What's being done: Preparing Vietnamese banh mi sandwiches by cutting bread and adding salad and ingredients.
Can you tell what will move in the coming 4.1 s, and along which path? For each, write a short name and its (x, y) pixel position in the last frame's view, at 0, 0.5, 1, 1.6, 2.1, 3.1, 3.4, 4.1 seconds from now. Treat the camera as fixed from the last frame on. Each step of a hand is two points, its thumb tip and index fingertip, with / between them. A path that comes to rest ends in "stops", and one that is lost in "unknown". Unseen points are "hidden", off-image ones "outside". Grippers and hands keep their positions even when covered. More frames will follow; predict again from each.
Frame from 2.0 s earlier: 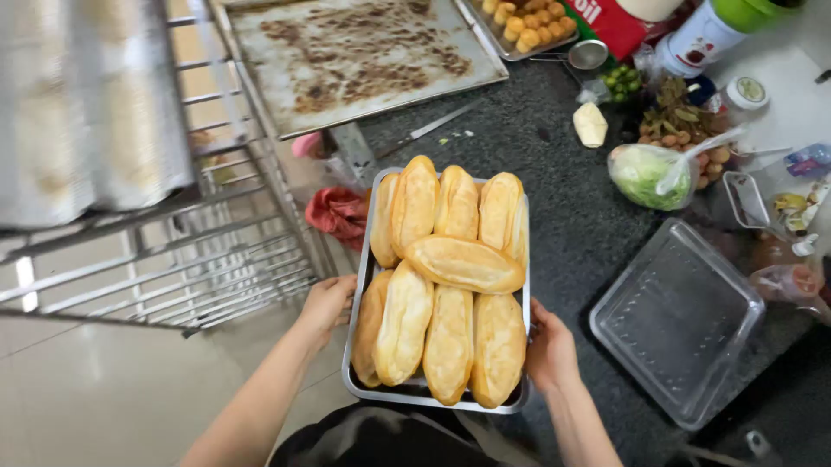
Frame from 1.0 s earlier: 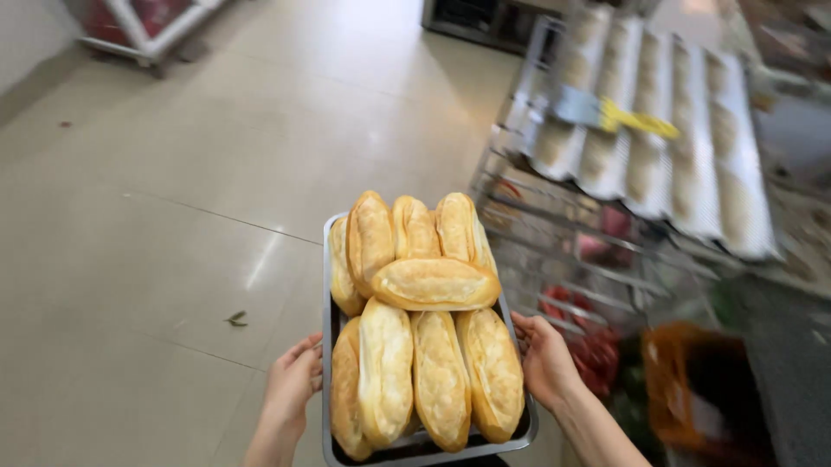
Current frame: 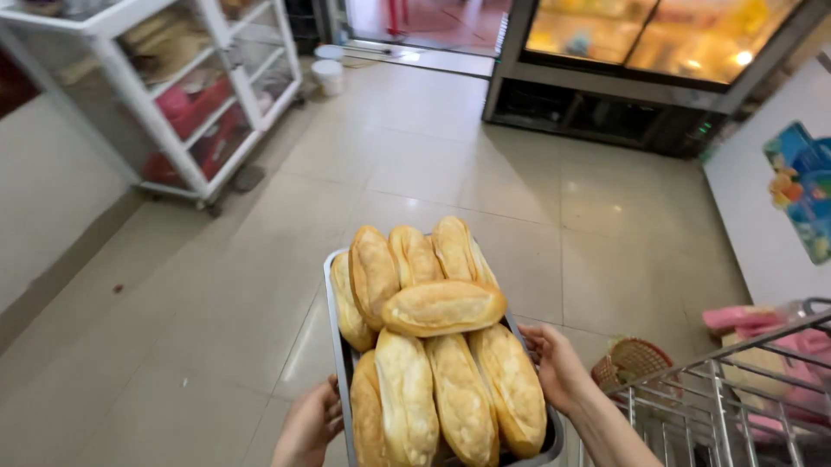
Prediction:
metal tray of baguettes: (435, 353) (434, 254) (433, 123) (420, 24) outside outside outside outside
left hand: (333, 389)/(347, 381) (355, 270)/(351, 280) (365, 121)/(358, 130) (360, 24)/(365, 36) outside outside outside outside
right hand: (534, 329)/(513, 330) (519, 231)/(503, 241) (506, 109)/(489, 123) outside/(484, 18) outside outside outside outside

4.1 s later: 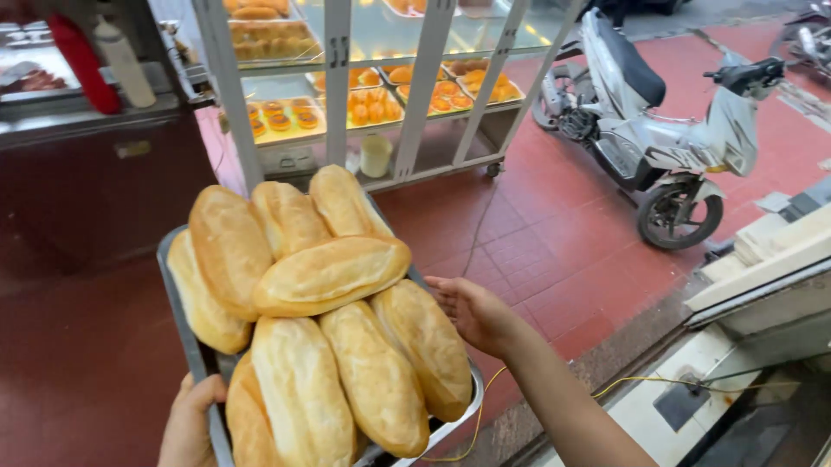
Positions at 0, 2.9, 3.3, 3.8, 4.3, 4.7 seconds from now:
metal tray of baguettes: (318, 324) (169, 73) (179, 80) (167, 77) (153, 26) outside
left hand: (229, 387)/(228, 363) (163, 112)/(138, 100) (187, 118)/(166, 114) (181, 119)/(161, 115) (163, 71)/(160, 57) outside

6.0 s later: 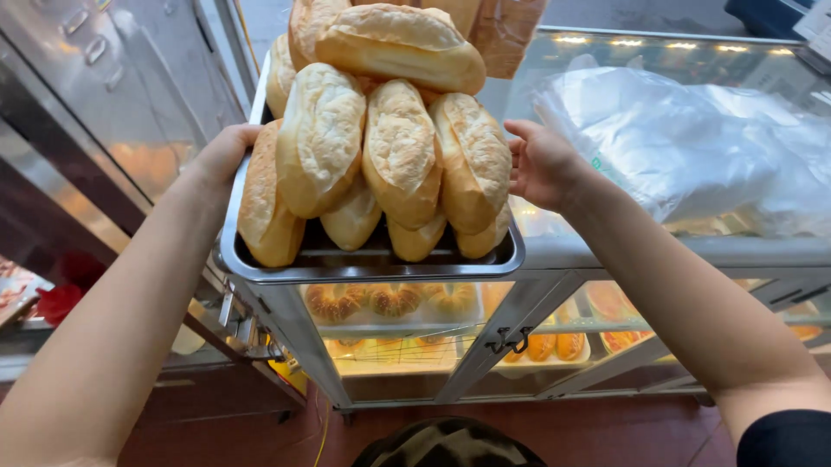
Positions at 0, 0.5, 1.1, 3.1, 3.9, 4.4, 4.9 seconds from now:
metal tray of baguettes: (377, 143) (374, 150) (346, 145) hidden outside outside outside
empty steel tray: hidden (514, 242) (504, 207) (359, 117) hidden hidden hidden
left hand: (278, 134)/(310, 134) (270, 148)/(268, 161) (245, 135)/(248, 133) unknown
right hand: (508, 122)/(481, 146) (512, 110)/(484, 136) (500, 111)/(485, 136) (429, 107)/(460, 74) outside outside outside

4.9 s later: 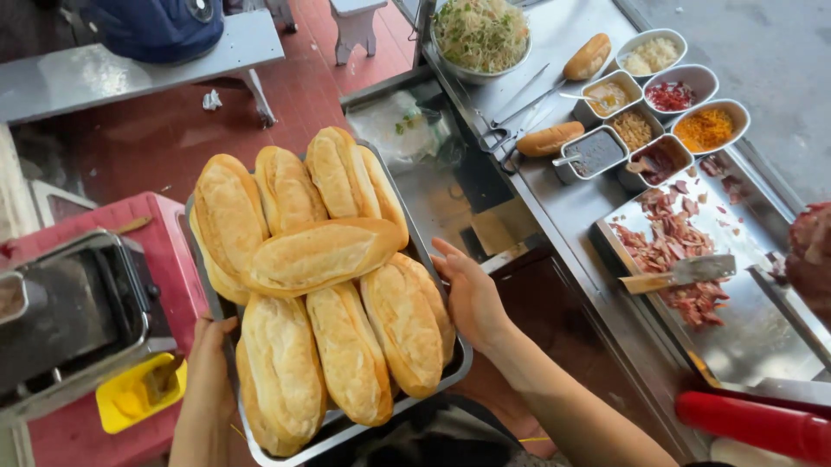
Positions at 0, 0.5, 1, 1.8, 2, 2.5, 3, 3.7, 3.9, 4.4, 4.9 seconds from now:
metal tray of baguettes: (322, 296) (304, 119) outside outside outside outside outside stops
green vegetable scraps: (408, 122) (408, 122) (408, 122) (408, 122) (408, 122) (408, 122) (408, 122) (493, 142) (501, 148) (635, 0) hidden
left hand: (233, 326)/(231, 315) (226, 128)/(230, 120) outside outside outside outside outside (469, 33)/(476, 27) (473, 46)/(481, 42) (489, 91)/(498, 93) (495, 59)/(502, 67)
right hand: (450, 261)/(431, 243) (415, 115)/(410, 112) (446, 20)/(442, 21) (500, 33)/(493, 40) (497, 72)/(494, 78) (466, 128)/(463, 133) (489, 147)/(495, 153) (481, 157)/(483, 154) (486, 162)/(492, 161) (597, 66)/(607, 65) (533, 140)/(534, 140)

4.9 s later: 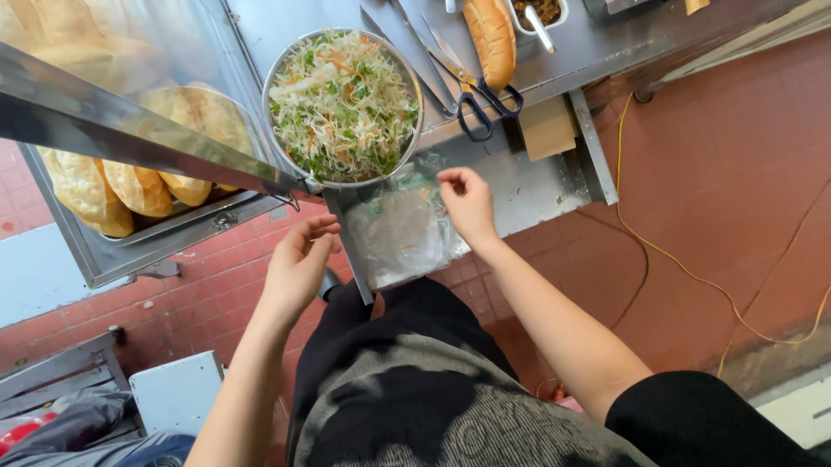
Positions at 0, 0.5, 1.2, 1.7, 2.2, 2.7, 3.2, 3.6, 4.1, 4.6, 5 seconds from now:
golden baguette roll: outside outside outside outside outside outside outside outside outside outside (308, 226)
left hand: (328, 238)/(332, 220) (325, 243)/(330, 227) (304, 263)/(308, 245) (328, 262)/(333, 247) (381, 261)/(387, 248) (359, 248)/(369, 233) (330, 206)/(342, 182) (291, 134)/(300, 106) (277, 163)/(282, 136) (249, 118)/(309, 122) (293, 206)/(345, 209)
right hand: (440, 183)/(438, 179) (419, 250)/(416, 247) (391, 208)/(393, 197) (405, 207)/(410, 203) (543, 331)/(543, 323) (473, 250)/(475, 240) (441, 96)/(443, 91) outside outside outside (380, 183)/(346, 151)

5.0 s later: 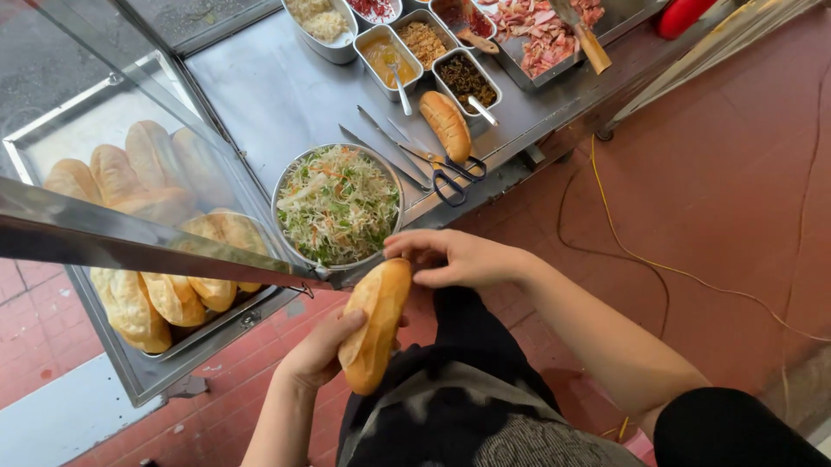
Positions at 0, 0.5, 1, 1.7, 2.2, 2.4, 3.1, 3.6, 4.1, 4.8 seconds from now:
steel cart drawer: (493, 184) (454, 226) (451, 234) (454, 227) stops
golden baguette roll: (374, 324) (376, 342) (369, 372) (380, 363) (395, 350) (392, 350) (392, 338) (392, 335) (397, 336) (394, 347)
small ridged baguette roll: (445, 126) (445, 126) (445, 126) (445, 126) (445, 126) (445, 126) (445, 126) (445, 126) (445, 126) (407, 166)
steel tub of dark topping with spoon: (466, 83) (466, 83) (466, 83) (466, 83) (452, 105) (453, 103) (491, 102) (500, 91) (507, 91) (504, 83)
left hand: (359, 310)/(394, 302) (363, 347)/(380, 320) (322, 380)/(365, 344) (334, 359)/(362, 336) (351, 350)/(380, 330) (347, 351)/(372, 328) (348, 337)/(373, 319) (348, 335)/(372, 317) (355, 333)/(383, 318) (356, 346)/(384, 327)
right hand: (422, 274)/(390, 255) (435, 222)/(434, 208) (441, 224)/(443, 203) (510, 151)/(523, 142) (451, 137)/(483, 90) (451, 137)/(483, 90) (488, 135)/(522, 89) (494, 124)/(534, 74) (490, 133)/(524, 91) (422, 179)/(429, 146)

